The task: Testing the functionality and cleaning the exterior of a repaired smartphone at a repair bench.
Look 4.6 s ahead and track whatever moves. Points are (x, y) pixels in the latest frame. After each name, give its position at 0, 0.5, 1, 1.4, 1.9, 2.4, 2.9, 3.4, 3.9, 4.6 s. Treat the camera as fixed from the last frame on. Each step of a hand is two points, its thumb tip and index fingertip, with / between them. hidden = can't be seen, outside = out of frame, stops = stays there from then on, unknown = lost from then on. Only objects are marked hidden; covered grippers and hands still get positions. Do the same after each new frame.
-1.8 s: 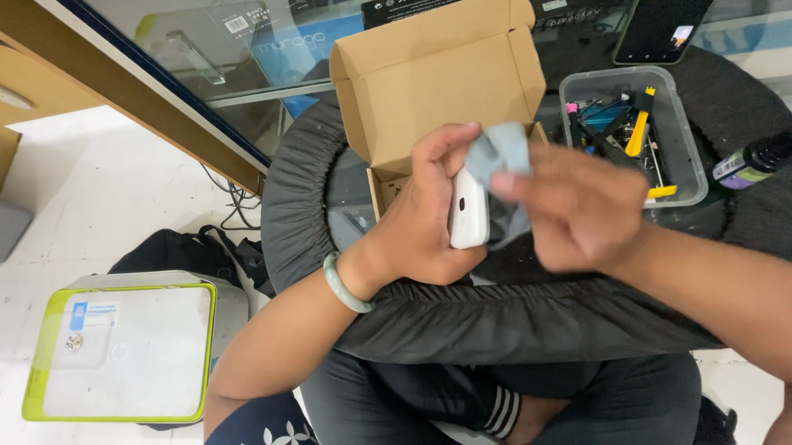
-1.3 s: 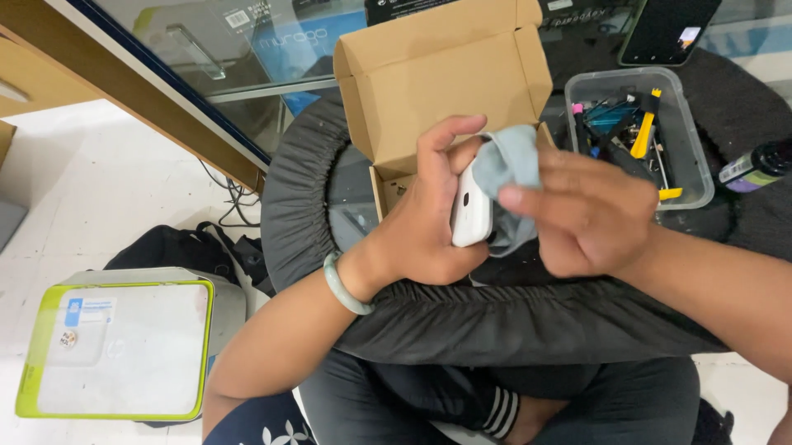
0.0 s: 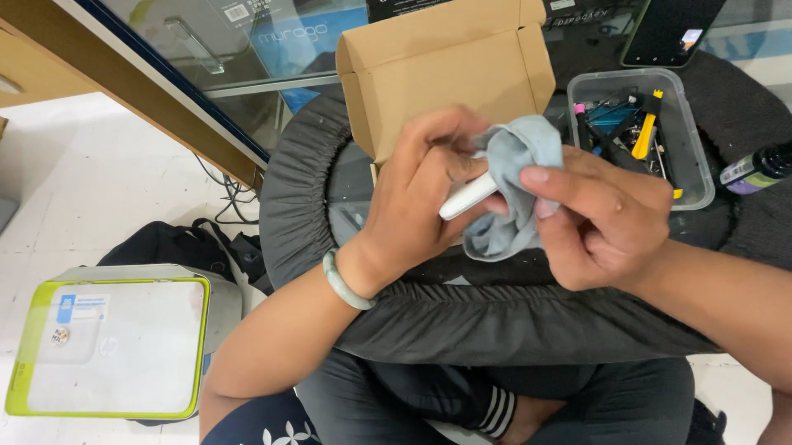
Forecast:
white smartphone: (476, 193) (448, 179) (436, 185) (442, 182) (448, 196) (467, 219) (455, 222) (439, 181) (426, 153) (438, 153)
light blue-grey cleaning cloth: (515, 183) (491, 185) (466, 211) (455, 200) (465, 184) (476, 160) (459, 169) (462, 176) (468, 194) (508, 173)
left hand: (504, 200)/(473, 165) (449, 146)/(452, 122) (407, 113)/(436, 127) (418, 111)/(441, 142) (427, 114)/(459, 146) (463, 143)/(485, 129) (439, 122)/(469, 148) (431, 109)/(445, 127) (386, 75)/(422, 100) (348, 106)/(398, 110)
right hand: (554, 189)/(534, 173) (527, 190)/(497, 160) (467, 230)/(446, 215) (455, 242)/(428, 222) (494, 200)/(449, 194) (513, 175)/(458, 172) (483, 211)/(447, 208) (465, 217)/(445, 222) (471, 236)/(454, 239) (509, 223)/(489, 216)

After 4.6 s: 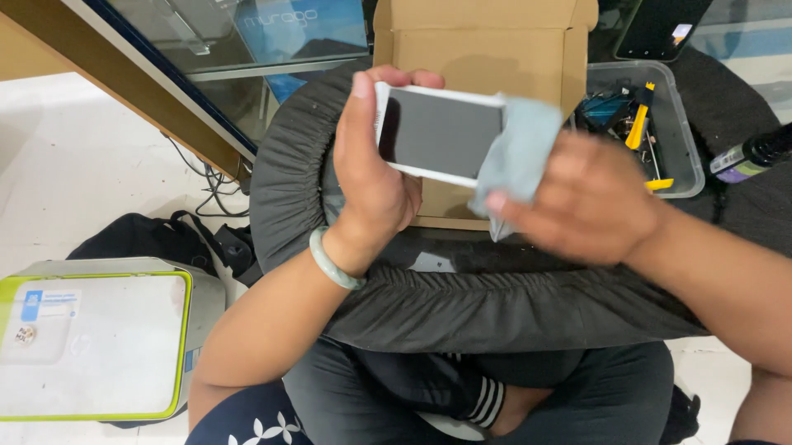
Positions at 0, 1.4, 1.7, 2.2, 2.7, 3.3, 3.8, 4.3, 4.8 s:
white smartphone: (448, 135) (467, 142) (452, 134) (461, 125) (423, 145) (435, 157) (419, 144) stops
light blue-grey cleaning cloth: (517, 157) (579, 129) (521, 164) (530, 140) (491, 157) (477, 152) (454, 166) (458, 173) (470, 173)
left hand: (356, 81)/(407, 88) (416, 89)/(445, 94) (405, 91)/(428, 93) (407, 96)/(430, 92) (274, 120)/(377, 100) (335, 141)/(438, 111) (315, 131)/(431, 109) (314, 124)/(434, 108) (279, 114)/(412, 93)
right hand: (515, 209)/(498, 200) (637, 135)/(613, 95) (534, 180)/(513, 177) (558, 150)/(538, 128) (476, 218)/(472, 163) (455, 249)/(456, 145) (439, 269)/(430, 182) (444, 264)/(432, 194) (461, 255)/(453, 192)

